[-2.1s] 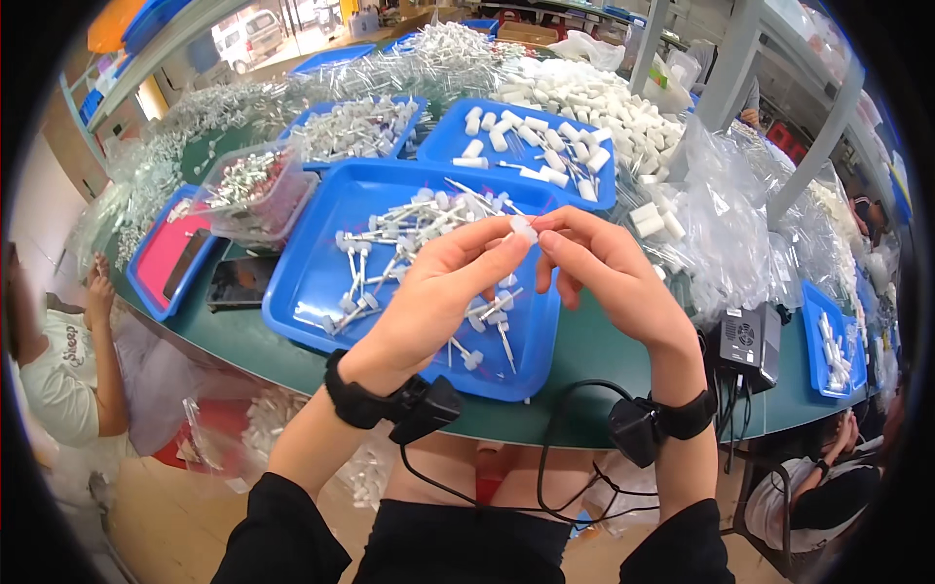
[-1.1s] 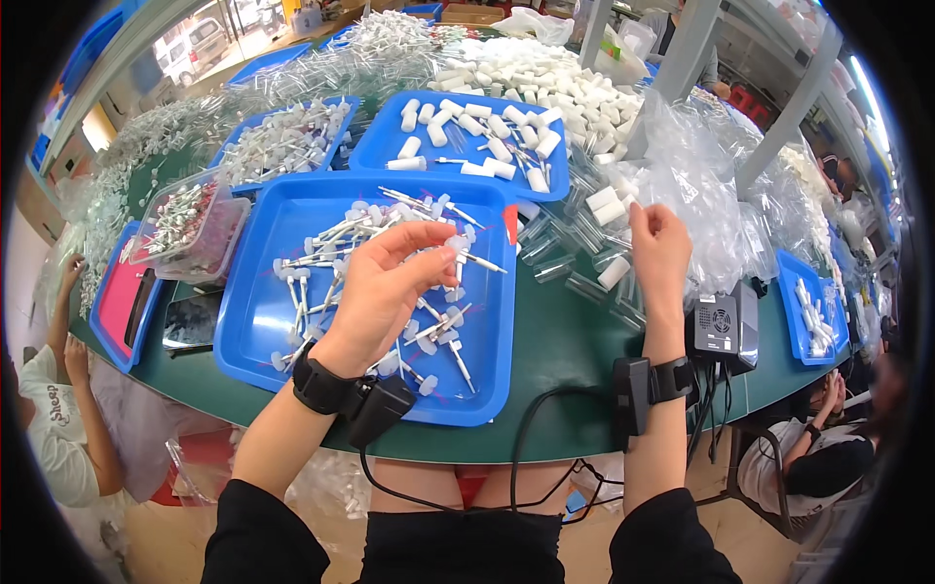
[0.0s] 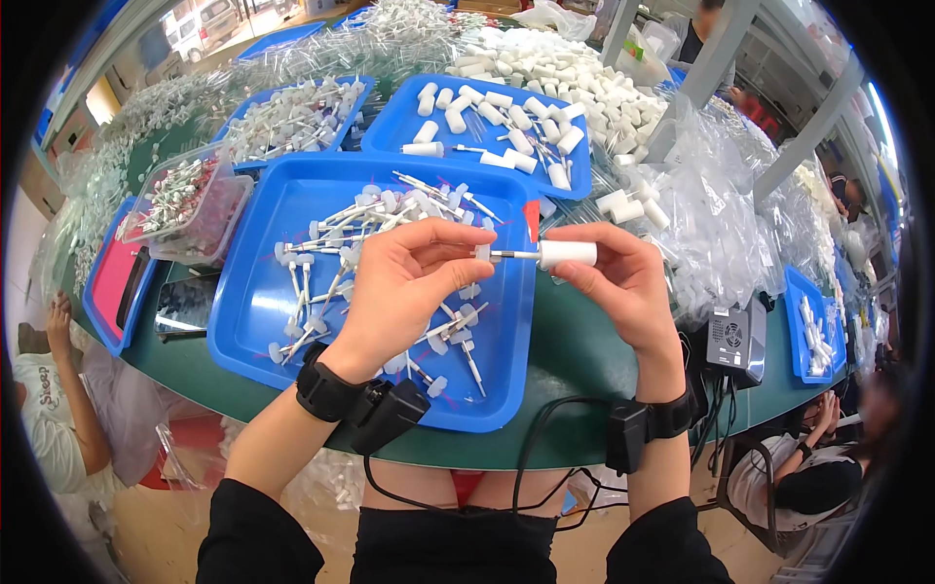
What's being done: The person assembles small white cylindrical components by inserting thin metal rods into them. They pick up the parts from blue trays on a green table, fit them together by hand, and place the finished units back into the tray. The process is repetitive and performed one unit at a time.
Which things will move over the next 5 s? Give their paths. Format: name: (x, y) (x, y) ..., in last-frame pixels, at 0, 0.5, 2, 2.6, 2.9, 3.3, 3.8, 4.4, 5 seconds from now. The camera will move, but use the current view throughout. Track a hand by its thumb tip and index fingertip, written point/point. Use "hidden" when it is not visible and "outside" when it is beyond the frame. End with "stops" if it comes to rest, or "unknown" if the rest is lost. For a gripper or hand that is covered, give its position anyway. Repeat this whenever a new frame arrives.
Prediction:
thin rod with grey cap and red wires: (507, 254) (505, 257) (474, 273) (485, 250) (482, 255) (474, 241) (481, 238) (466, 230) (467, 236)
white cylinder: (568, 254) (567, 264) (513, 271) (526, 262) (515, 267) (505, 268) (510, 262) (499, 263) (501, 262)
left hand: (482, 268)/(488, 235) (478, 247)/(489, 238) unknown
right hand: (562, 270)/(555, 236) (555, 280)/(554, 242) (500, 292)/(494, 259) (536, 268)/(519, 245) (522, 284)/(507, 262) (511, 290)/(502, 268) (501, 287)/(508, 259) (499, 295)/(505, 249) (509, 288)/(522, 247)

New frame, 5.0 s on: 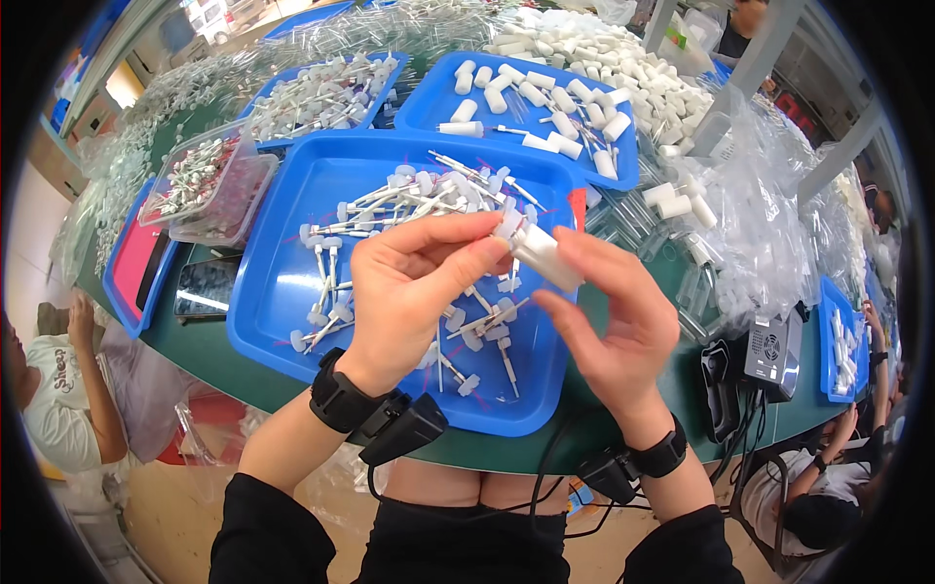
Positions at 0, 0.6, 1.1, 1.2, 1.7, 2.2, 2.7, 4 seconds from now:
thin rod with grey cap and red wires: (510, 226) (524, 239) (479, 218) (476, 218) (483, 242) (481, 247) (494, 261) (523, 274)
white cylinder: (546, 257) (554, 261) (515, 230) (512, 224) (522, 241) (520, 250) (531, 259) (561, 277)
clear tube: hidden hidden hidden hidden hidden (605, 265) (599, 263) (572, 277)
left hand: (485, 250)/(492, 216) (507, 271)/(508, 232) (490, 233)/(473, 175) (491, 230)/(481, 176) (509, 261)/(501, 227) (510, 272)/(505, 227) (524, 274)/(524, 245) (510, 288)/(513, 261)
right hand: (554, 286)/(571, 242) (557, 288)/(572, 254) (639, 215)/(637, 207) (633, 233)/(638, 224) (636, 251)/(649, 236) (597, 283)/(595, 240) (577, 278)/(578, 240) (566, 297)/(563, 260)

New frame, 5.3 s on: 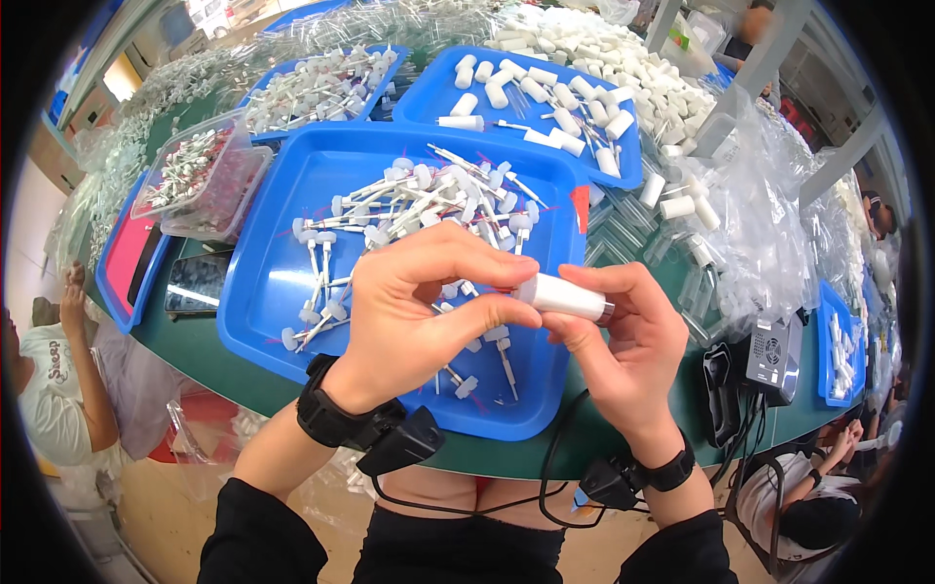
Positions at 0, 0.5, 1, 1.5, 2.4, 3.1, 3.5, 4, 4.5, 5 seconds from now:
thin rod with grey cap and red wires: (526, 289) (531, 283) (528, 288) (566, 250) (607, 284) (620, 297) (618, 240) (552, 296) (419, 488) (344, 580)
white cylinder: (568, 299) (573, 297) (568, 297) (573, 275) (599, 308) (613, 307) (621, 263) (581, 315) (459, 508) outside
clear tube: (573, 301) (576, 299) (571, 297) (573, 278) (599, 309) (613, 309) (621, 265) (581, 315) (459, 508) outside
left hand: (518, 318)/(522, 268) (520, 304)/(524, 251) (513, 313)/(522, 275) (539, 313)/(492, 146) (521, 277)/(530, 206) (501, 253)/(525, 221) (264, 199)/(307, 171) (257, 427)/(264, 409) (318, 494)/(317, 479) outside
right hand: (553, 317)/(567, 276) (553, 317)/(570, 271) (556, 308)/(570, 278) (551, 297)/(554, 248) (650, 227)/(607, 323) (631, 248)/(622, 329) (617, 250)/(593, 227) (599, 290)/(545, 270) (469, 513)/(402, 447) outside/(329, 533)

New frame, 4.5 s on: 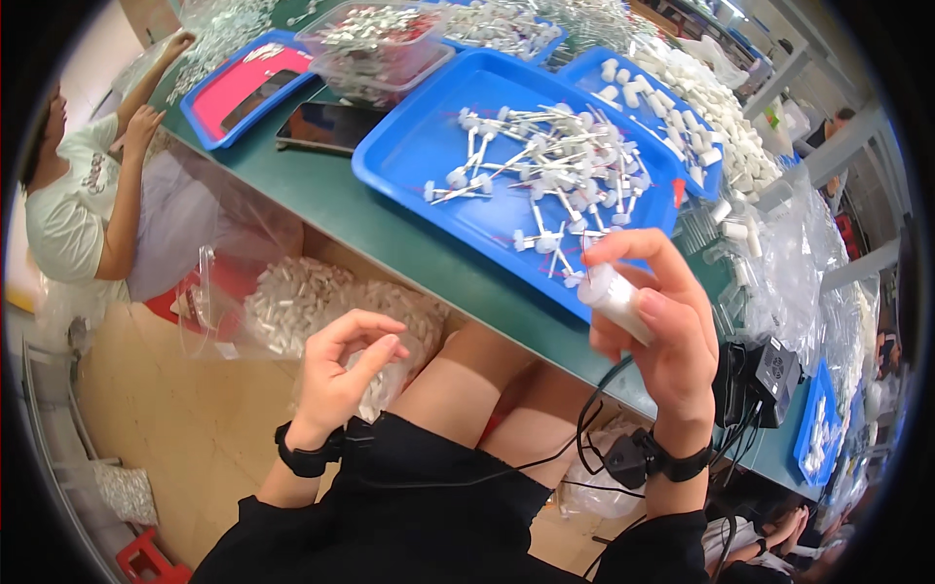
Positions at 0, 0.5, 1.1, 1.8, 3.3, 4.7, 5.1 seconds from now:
thin rod with grey cap and red wires: (596, 286) (505, 364) (506, 388) (449, 343) hidden hidden hidden
white cylinder: (624, 308) (527, 397) (522, 414) (466, 361) hidden hidden hidden
clear tube: (624, 308) (527, 398) (522, 415) (466, 361) hidden hidden hidden
white cylinder: hidden hidden hidden hidden hidden (726, 216) (708, 228)
left hand: (393, 341)/(398, 326) (508, 418)/(486, 373) (503, 420)/(498, 383) (447, 363)/(445, 329) (356, 317)/(344, 306) (669, 192)/(676, 165) (667, 202)/(671, 177)
right hand: (643, 300)/(587, 254) (572, 377)/(491, 319) (540, 426)/(523, 343) (470, 378)/(509, 292) (566, 192)/(565, 174) (731, 224)/(721, 203) (714, 229)/(706, 215)

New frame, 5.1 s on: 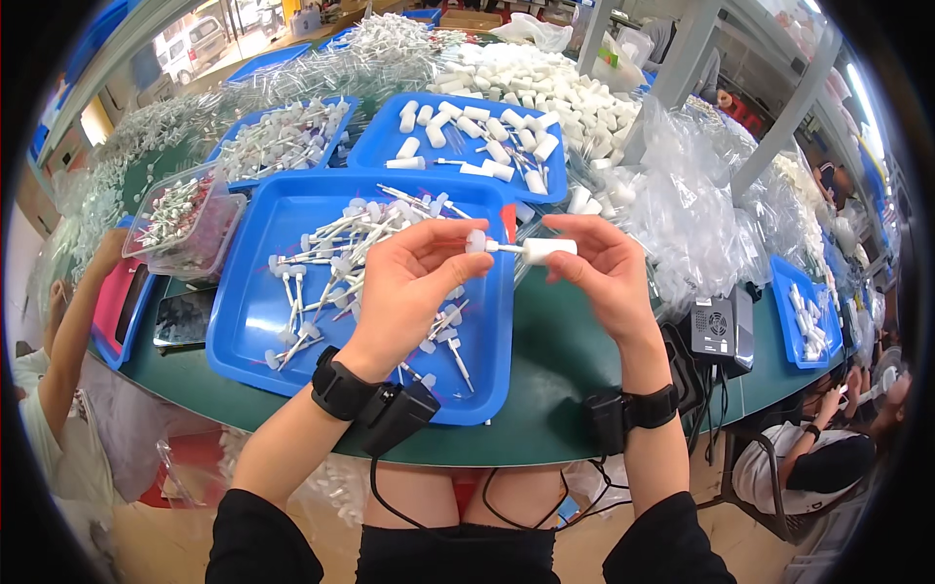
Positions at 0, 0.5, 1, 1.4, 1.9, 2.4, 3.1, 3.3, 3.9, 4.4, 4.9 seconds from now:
thin rod with grey cap and red wires: (497, 247) (496, 258) (493, 261) (461, 240) (466, 252) (490, 246) (495, 228) (478, 247) (453, 242) (446, 251) (445, 259)
white cylinder: (551, 251) (531, 259) (524, 260) (491, 237) (498, 252) (510, 259) (517, 240) (501, 253) (484, 244) (478, 251) (475, 261)
clear tube: hidden hidden hidden hidden (577, 223) (528, 229) (541, 221) (525, 233) (594, 213) (541, 254) (522, 265)
left hand: (480, 261)/(480, 225) (490, 276)/(490, 244) (495, 278)/(497, 246) (483, 261)/(478, 220) (492, 269)/(478, 234) (486, 256)/(494, 240) (482, 251)/(482, 225) (489, 267)/(488, 216) (475, 248)/(479, 226) (483, 263)/(483, 230) (480, 259)/(484, 247)
right hand: (557, 251)/(545, 235) (541, 267)/(534, 247) (555, 249)/(533, 241) (553, 262)/(565, 248) (590, 230)/(572, 193) (533, 259)/(518, 219) (539, 246)/(534, 207) (523, 260)/(521, 217) (587, 233)/(583, 202) (536, 274)/(527, 234) (525, 285)/(517, 245)

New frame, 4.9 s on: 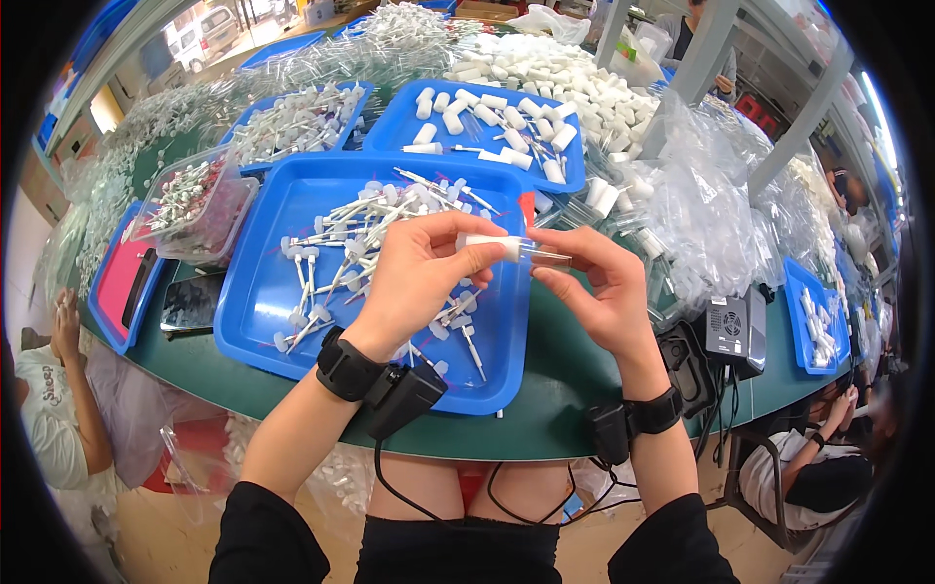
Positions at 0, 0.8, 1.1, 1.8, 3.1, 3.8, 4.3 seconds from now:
thin rod with grey cap and red wires: (462, 245) (498, 234) (496, 241) (505, 251) (502, 244) (507, 248) (509, 247)
white cylinder: (492, 248) (527, 240) (525, 250) (537, 257) (535, 253) (541, 255) (544, 258)
left hand: (498, 246)/(502, 235) (487, 248)/(492, 221) (486, 248)/(493, 222) (496, 263)/(503, 240) (494, 258)/(504, 226) (499, 263)/(503, 231) (504, 264)/(506, 229)
right hand: (543, 274)/(535, 233) (537, 258)/(532, 225) (532, 274)/(532, 240) (532, 277)/(536, 240) (525, 269)/(531, 233) stops

